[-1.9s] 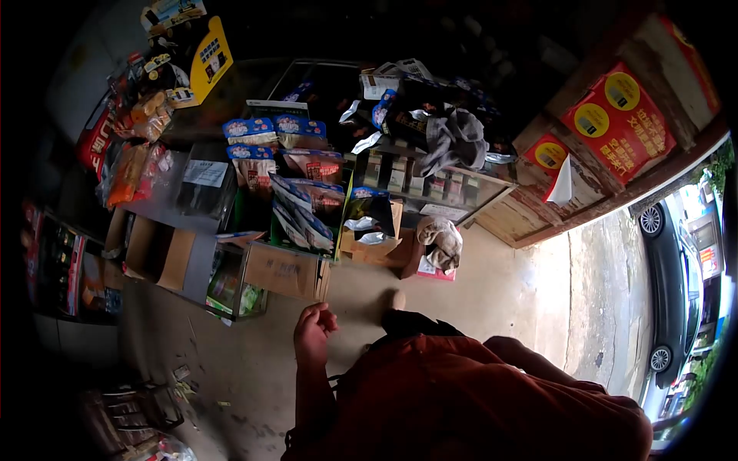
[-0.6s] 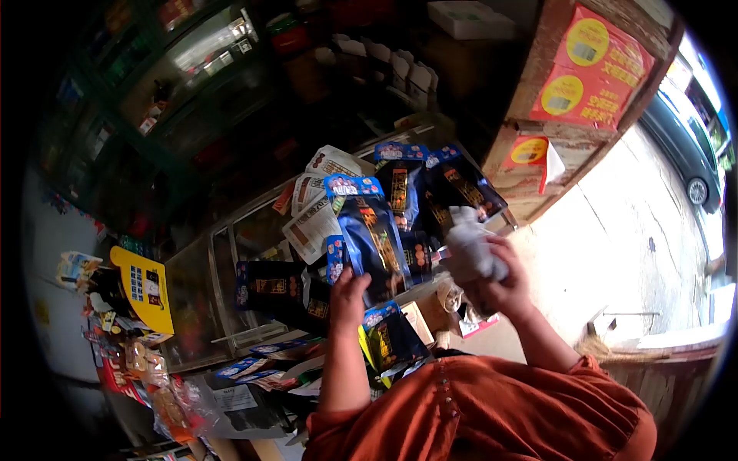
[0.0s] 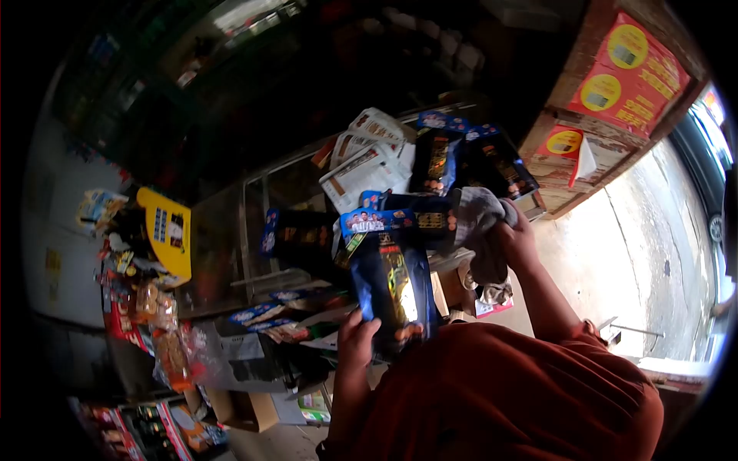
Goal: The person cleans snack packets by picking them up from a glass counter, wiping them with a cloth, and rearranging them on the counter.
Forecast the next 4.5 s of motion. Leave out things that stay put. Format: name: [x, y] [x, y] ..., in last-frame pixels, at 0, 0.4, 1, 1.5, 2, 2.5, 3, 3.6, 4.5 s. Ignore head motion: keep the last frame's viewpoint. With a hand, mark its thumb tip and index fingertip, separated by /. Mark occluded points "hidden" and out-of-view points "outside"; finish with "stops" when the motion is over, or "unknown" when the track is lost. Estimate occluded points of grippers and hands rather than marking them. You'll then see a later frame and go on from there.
grey cloth: [482, 230] [471, 248] [497, 290] [508, 289] [510, 287] [415, 236] [495, 246] [432, 301] [446, 336]
dark blue snack packet with gold lettering: [390, 277] [433, 278] [350, 187] [410, 172] stops
dark blue snack packet with gold lettering: [422, 219] [422, 219] [422, 219] [422, 219] [425, 232] [470, 264] [429, 236] [389, 234] [391, 231]
left hand: [378, 322]/[381, 311] [410, 313]/[413, 304] [348, 217]/[346, 212] [411, 254]/[416, 261] [387, 260]/[385, 257] [398, 270]/[396, 246] [355, 255]/[361, 240] [332, 242]/[339, 229] [332, 238]/[338, 228]
right hand: [491, 228]/[486, 206] [479, 253]/[475, 234] [509, 296]/[505, 281] [516, 293]/[513, 281] [524, 281]/[517, 266] [431, 270]/[415, 247] [502, 251]/[496, 229] [449, 314]/[437, 289] [457, 325]/[454, 320]

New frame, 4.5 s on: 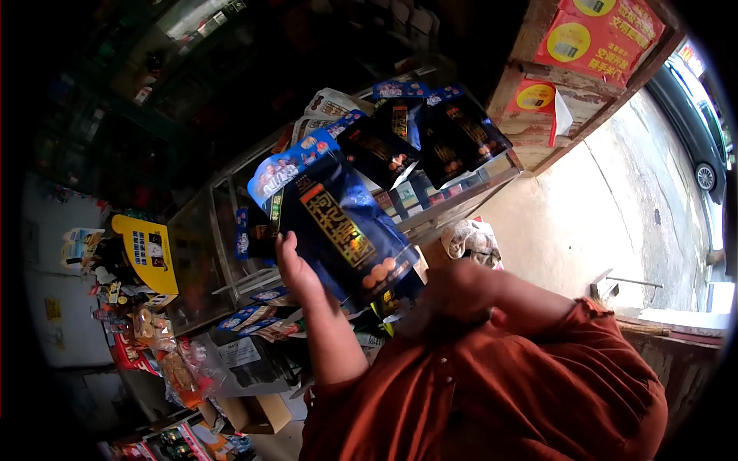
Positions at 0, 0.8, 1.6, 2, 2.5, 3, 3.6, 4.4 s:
grey cloth: [429, 317] [393, 275] [430, 290] [487, 256] [504, 244] [503, 233] [480, 166] [520, 216]
dark blue snack packet with gold lettering: [334, 221] [355, 268] [352, 239] [337, 154] [365, 170] stops
dark blue snack packet with gold lettering: [400, 115] [400, 115] [400, 115] [400, 115] [394, 129] [414, 34] [445, 172] [477, 211]
left hand: [288, 234]/[294, 222] [317, 270]/[383, 231] [337, 218]/[338, 205] [358, 154]/[340, 145] [378, 97]/[365, 90] [381, 7]/[377, 9] [436, 163]/[433, 164] [461, 223]/[464, 207]
right hand: [438, 305]/[435, 300] [414, 305]/[392, 283] [452, 293]/[437, 277] [498, 259]/[491, 240] [517, 255]/[510, 239] [516, 242]/[509, 227] [508, 197]/[494, 158] [530, 226]/[532, 183]

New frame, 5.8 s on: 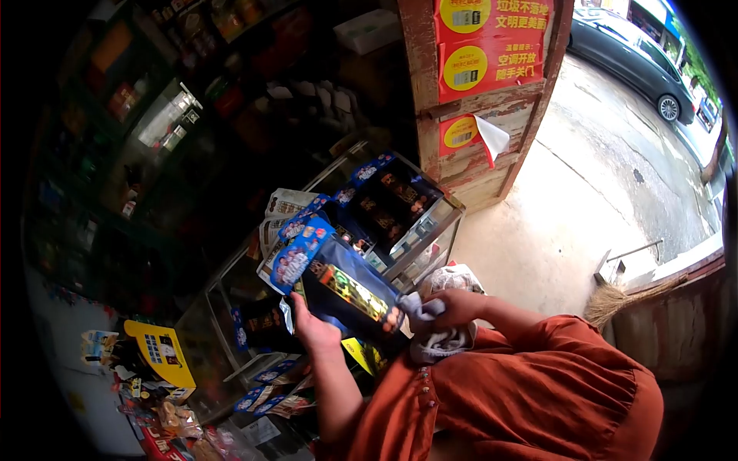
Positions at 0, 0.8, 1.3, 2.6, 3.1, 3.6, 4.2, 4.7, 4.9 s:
grey cloth: [434, 327] [446, 206] [444, 211] [441, 270] [413, 314] [433, 316] [426, 307] [454, 295] [443, 301]
dark blue snack packet with gold lettering: [337, 286] [339, 258] [335, 258] [324, 276] stops
dark blue snack packet with gold lettering: [398, 187] [389, 184] [389, 186] [349, 226] [350, 272] [374, 280] [359, 280] [387, 275] [379, 277]
dark blue snack packet with gold lettering: [261, 323] [261, 323] [261, 323] [261, 323] [258, 323] [256, 314] [292, 318] [277, 309] [272, 314]
dark blue snack packet with gold lettering: [302, 329] [302, 329] [302, 329] [302, 329] [302, 329] [302, 329] [309, 322] [280, 315] [272, 326]
left hand: [292, 291]/[307, 273] [334, 243]/[321, 233] [344, 252]/[330, 238] [343, 285]/[342, 279] [274, 325]/[271, 332] [259, 323]/[263, 326] [304, 340]/[308, 340] [291, 332]/[296, 338] [280, 339]/[284, 346]
right hand: [435, 322]/[422, 303] [437, 186]/[437, 186] [440, 192]/[440, 194] [436, 232]/[415, 243] [381, 292]/[372, 292] [406, 298]/[396, 295] [395, 292]/[383, 290] [421, 285]/[409, 282] [408, 287]/[398, 284]

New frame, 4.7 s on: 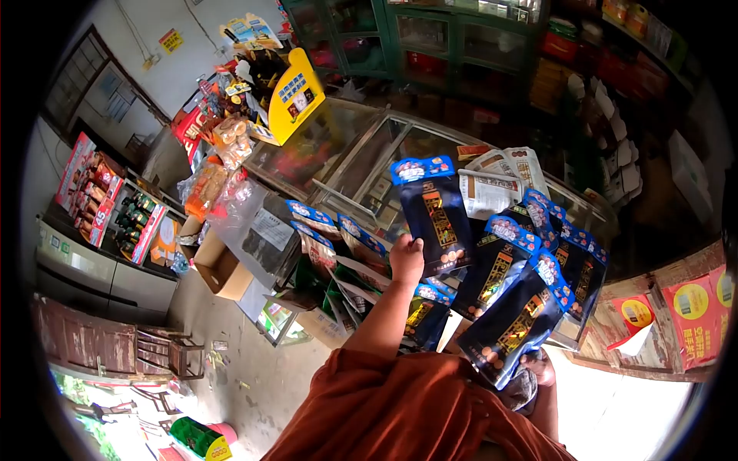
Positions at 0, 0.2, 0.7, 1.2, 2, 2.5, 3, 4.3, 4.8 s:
grey cloth: [519, 392] [514, 387] [473, 383] [470, 393] [387, 354] [356, 322] [320, 307] [517, 344] [535, 370]
dark blue snack packet with gold lettering: [519, 320] [517, 317] [469, 306] [481, 318] [373, 283] [335, 253] [247, 198] hidden hidden
dark blue snack packet with gold lettering: [558, 264] [558, 264] [558, 264] [558, 264] [558, 264] [558, 264] [558, 264] [558, 264] [577, 293]
dark blue snack packet with gold lettering: [432, 214] [430, 214] [421, 214] [417, 193] [265, 212] [259, 202] stops
dark blue snack packet with gold lettering: [438, 228] [431, 232] [418, 223] [405, 200] [254, 214] [200, 198] stops
left hand: [417, 241]/[412, 248] [407, 235]/[402, 241] [420, 238]/[413, 242] [408, 226]/[405, 227] [267, 229]/[266, 230] [260, 239]/[270, 233] [249, 210]/[246, 210] [392, 283]/[398, 281] [489, 327]/[496, 323]
right hand: [522, 359]/[518, 344] [520, 351]/[516, 337] [477, 349]/[473, 340] [478, 363]/[475, 348] [381, 326]/[384, 306] [342, 295]/[344, 283] [320, 275]/[323, 284] [556, 306]/[554, 310] [570, 353]/[567, 353]

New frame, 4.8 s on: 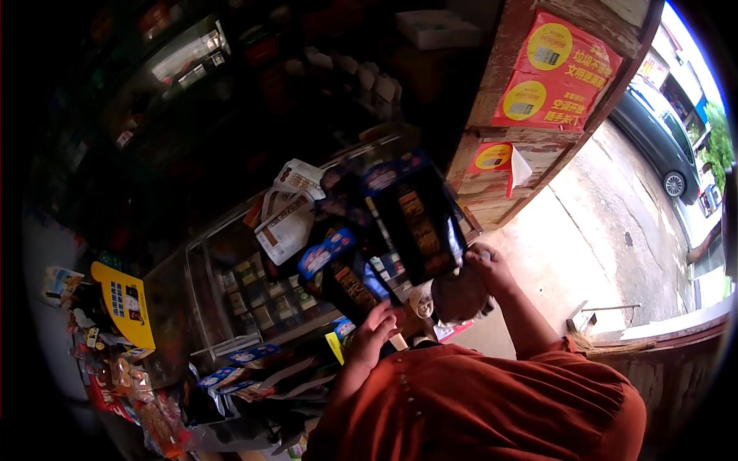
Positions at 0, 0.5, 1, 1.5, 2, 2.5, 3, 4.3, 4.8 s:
grey cloth: [459, 294] [453, 254] [464, 258] [429, 332] [368, 384] [352, 396] [339, 409] [366, 393] [354, 405]
dark blue snack packet with gold lettering: [344, 278] [351, 282] [338, 295] [341, 305] [285, 368] [223, 441] [209, 421] stops
dark blue snack packet with gold lettering: [416, 219] [370, 286] [352, 293] [342, 303] [275, 376] [214, 442] [205, 421] stops
dark blue snack packet with gold lettering: [424, 195] [424, 196] [427, 188] [353, 272] [287, 345] [211, 429] [204, 412] [210, 417] [212, 418]
left hand: [385, 317]/[390, 306] [367, 308]/[364, 297] [354, 320]/[352, 308] [316, 337]/[339, 316] [301, 411]/[306, 384] [231, 460]/[225, 445] [219, 436]/[219, 436] [225, 445]/[226, 445] [230, 456]/[235, 454]
right hand: [466, 254]/[465, 256] [459, 212]/[456, 217] [469, 215]/[470, 216] [404, 305]/[405, 305] [342, 367]/[339, 364] [325, 368]/[329, 372] [315, 381]/[318, 385] [347, 361]/[351, 369] [335, 374]/[339, 380]

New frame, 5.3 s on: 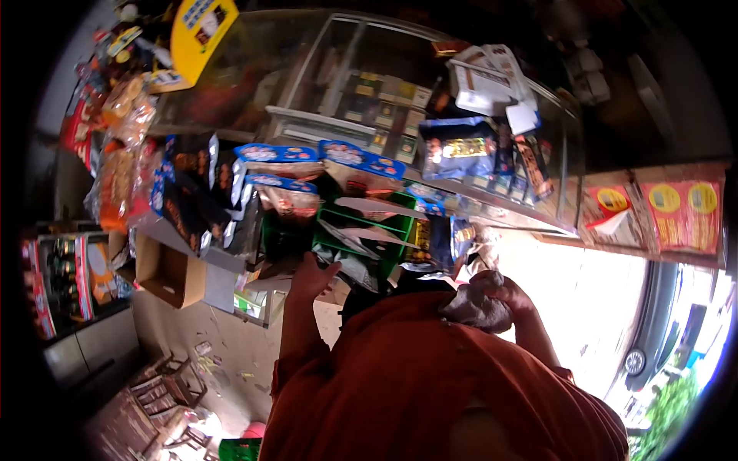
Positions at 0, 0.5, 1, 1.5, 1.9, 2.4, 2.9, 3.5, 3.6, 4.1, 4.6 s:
grey cloth: [475, 304] [494, 330] [474, 310] [493, 287] [588, 271] [584, 243] [601, 240] [573, 289] [574, 286] [592, 276] [627, 239]
dark blue snack packet with gold lettering: hidden [442, 238] [442, 238] [473, 235] [565, 213] [574, 165] stops
dark blue snack packet with gold lettering: [428, 236] [428, 236] [434, 235] [456, 247] [478, 288] [538, 200] [607, 233] [605, 266] [605, 266] [595, 268] [586, 250]
left hand: [339, 267]/[320, 263] [423, 280]/[418, 279] [416, 252]/[420, 258] [424, 267]/[428, 267] [434, 298]/[427, 277] [494, 243]/[494, 219] [579, 248]/[568, 224] [577, 275]/[572, 247] [575, 277]/[571, 250] [578, 288]/[572, 258] [576, 248]/[562, 246]
right hand: [488, 292]/[476, 280] [481, 312]/[486, 311] [465, 278]/[461, 283] [485, 265]/[476, 264] [588, 262]/[582, 248] [596, 222]/[590, 222] [585, 274]/[604, 247] [582, 288]/[575, 280] [588, 291]/[578, 280] [595, 269]/[589, 253] [618, 245]/[624, 225]

